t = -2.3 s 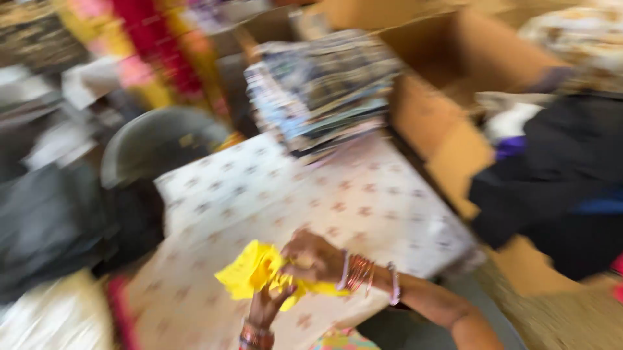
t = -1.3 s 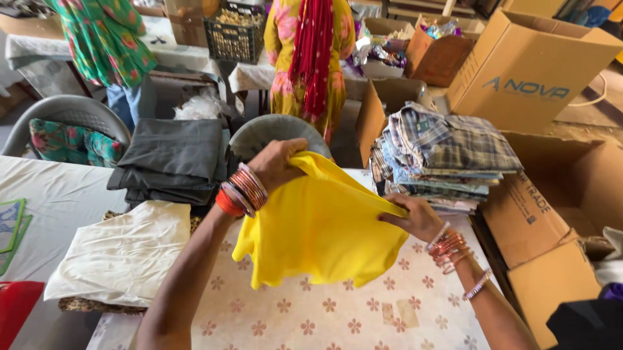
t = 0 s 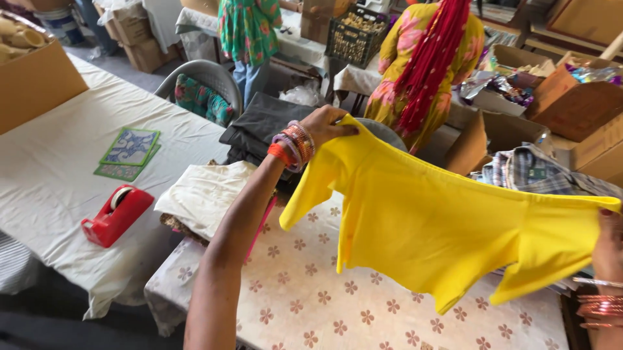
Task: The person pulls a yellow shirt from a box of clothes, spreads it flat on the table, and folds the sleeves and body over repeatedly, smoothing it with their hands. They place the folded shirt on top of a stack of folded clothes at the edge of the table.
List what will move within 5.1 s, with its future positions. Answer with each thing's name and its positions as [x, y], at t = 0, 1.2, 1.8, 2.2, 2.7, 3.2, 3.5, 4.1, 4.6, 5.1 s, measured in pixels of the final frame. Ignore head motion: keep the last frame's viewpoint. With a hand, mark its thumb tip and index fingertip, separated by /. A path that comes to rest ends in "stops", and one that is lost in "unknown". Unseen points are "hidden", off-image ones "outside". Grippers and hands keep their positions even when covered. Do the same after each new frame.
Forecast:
yellow shirt: [433, 228] [510, 270] [384, 247] [381, 256] [382, 263] [374, 328] [377, 328] [370, 326] [372, 320] [369, 319]
left hand: [358, 134]/[352, 131] [438, 150]/[438, 149] [296, 247]/[292, 239] [331, 332]/[329, 300] [320, 338]/[330, 321] [268, 313]/[278, 300] [287, 318]/[289, 302] [280, 325]/[274, 317] [280, 318]/[265, 310] outside/[256, 341]
right hand: [599, 211]/[594, 212] outside [340, 334]/[336, 321] [408, 349]/[407, 332] [423, 331]/[426, 329] outside outside outside stops

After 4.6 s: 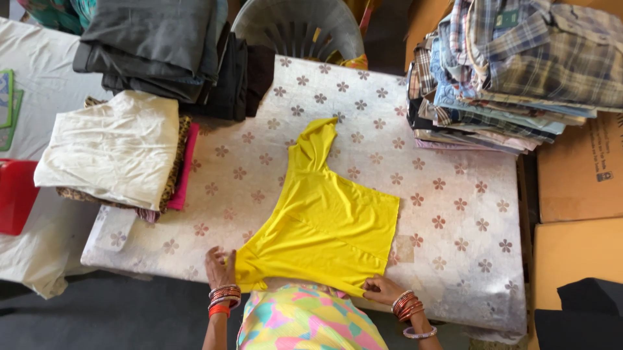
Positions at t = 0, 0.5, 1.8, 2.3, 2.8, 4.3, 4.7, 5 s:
yellow shirt: [329, 228] [326, 228] [322, 220] [323, 216] [321, 212] [345, 225] stops
left hand: [237, 254]/[223, 249] [237, 287]/[222, 279] [209, 234]/[207, 232] unknown
right hand: [364, 295]/[368, 291] [365, 293]/[369, 290] [363, 250]/[370, 250] [323, 128]/[322, 120] [319, 130]/[318, 121] [342, 257]/[344, 247] [381, 230]/[380, 223] [379, 238]/[376, 230]

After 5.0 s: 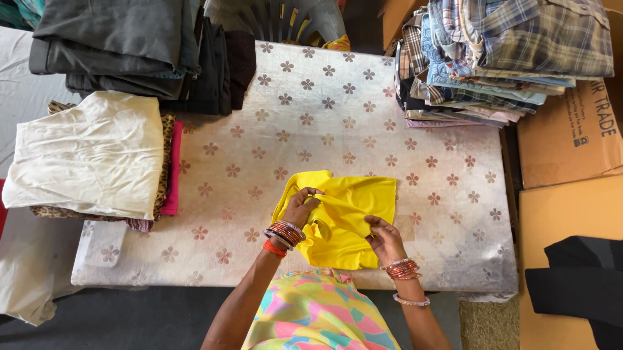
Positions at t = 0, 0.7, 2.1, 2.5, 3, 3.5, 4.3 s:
yellow shirt: [343, 216] [341, 217] [348, 222] [344, 229] [342, 229] [346, 219] [352, 226]
left hand: [319, 200]/[322, 195] [322, 198]/[324, 193] [336, 219]/[348, 212] [356, 222]/[348, 221] [351, 219]/[349, 221] [323, 245]/[332, 234] [347, 205]/[338, 196]
right hand: [373, 227]/[370, 219] [364, 231]/[366, 219] [380, 213]/[375, 210] [380, 221]/[370, 215] [371, 229]/[371, 224] [388, 230]/[389, 227] [407, 259]/[405, 259]

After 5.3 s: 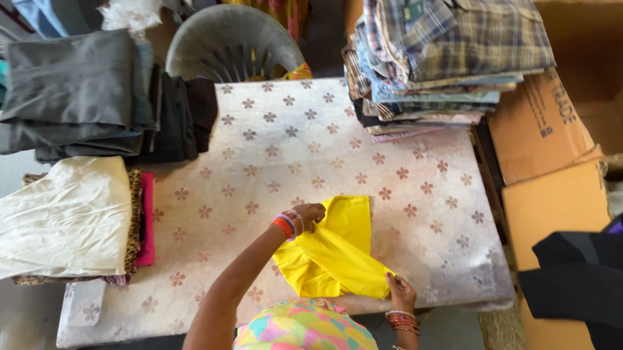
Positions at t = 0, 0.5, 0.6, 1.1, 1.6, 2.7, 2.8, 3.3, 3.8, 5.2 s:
yellow shirt: [331, 251] [325, 241] [328, 241] [327, 249] [327, 247] [249, 179] [249, 179] [253, 187] [263, 216] [266, 238]
left hand: [312, 226]/[317, 220] [297, 222]/[303, 216] [299, 216]/[305, 214] [332, 226]/[334, 227] [317, 221]/[319, 215] [174, 175]/[168, 157] [170, 175]/[164, 156] [177, 178]/[166, 156] [242, 216]/[248, 183] [264, 208]/[279, 177]
right hand: [390, 273]/[389, 273] [386, 248]/[389, 241] [389, 263]/[391, 255] [388, 292]/[389, 288] [413, 270]/[414, 269] [413, 139]/[424, 133] [413, 139]/[423, 133] [428, 134]/[454, 101] [407, 105]/[414, 98] [318, 247]/[338, 208]

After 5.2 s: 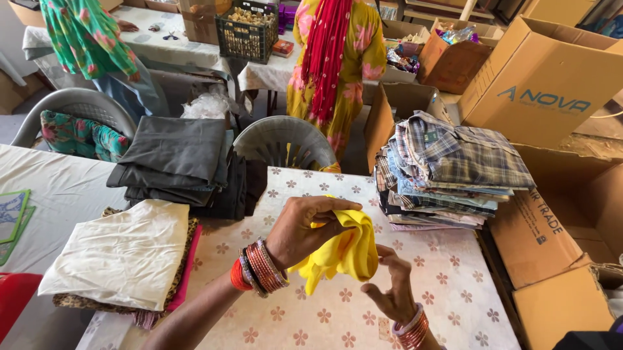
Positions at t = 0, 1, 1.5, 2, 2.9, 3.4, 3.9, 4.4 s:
yellow shirt: [345, 248] [355, 226] [342, 248] [314, 291] [317, 316] [339, 347] [365, 275] [361, 230]
left hand: [347, 226]/[359, 209] [305, 199]/[302, 195] [310, 213]/[306, 202] [337, 250]/[333, 235] [347, 285]/[346, 282] [379, 315]/[392, 319] [358, 255]/[357, 245] [385, 228]/[365, 191]
right hand: [361, 285]/[379, 256] [397, 214]/[412, 210] [387, 237]/[389, 199] [366, 278]/[359, 264] outside/[370, 346] [379, 345]/[371, 339] [373, 252]/[371, 235] [402, 218]/[378, 198]

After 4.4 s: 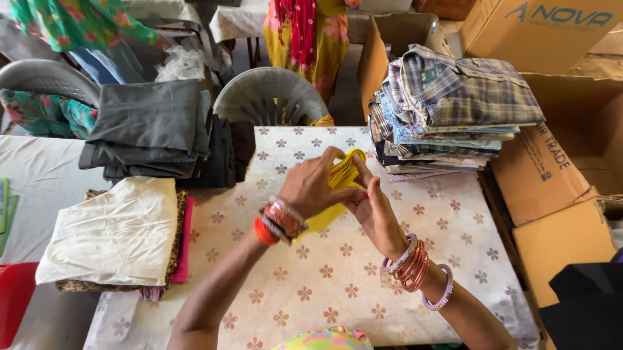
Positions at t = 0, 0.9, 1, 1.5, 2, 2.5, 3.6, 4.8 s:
yellow shirt: [336, 194] [350, 195] [349, 196] [351, 185] [379, 183] [351, 188] [308, 259] [312, 266]
left hand: [361, 191]/[339, 151] [373, 154]/[368, 159] [372, 147]/[365, 154] [366, 134]/[367, 132] [388, 151]/[394, 126] [339, 143]/[343, 132] [254, 280]/[258, 264] [293, 251]/[296, 242]
right hand: [376, 180]/[354, 158] [338, 233]/[365, 205] [339, 230]/[364, 205] [363, 222]/[366, 220] [329, 217]/[370, 201] [389, 220]/[390, 210] [339, 290]/[334, 277] [344, 240]/[342, 234]

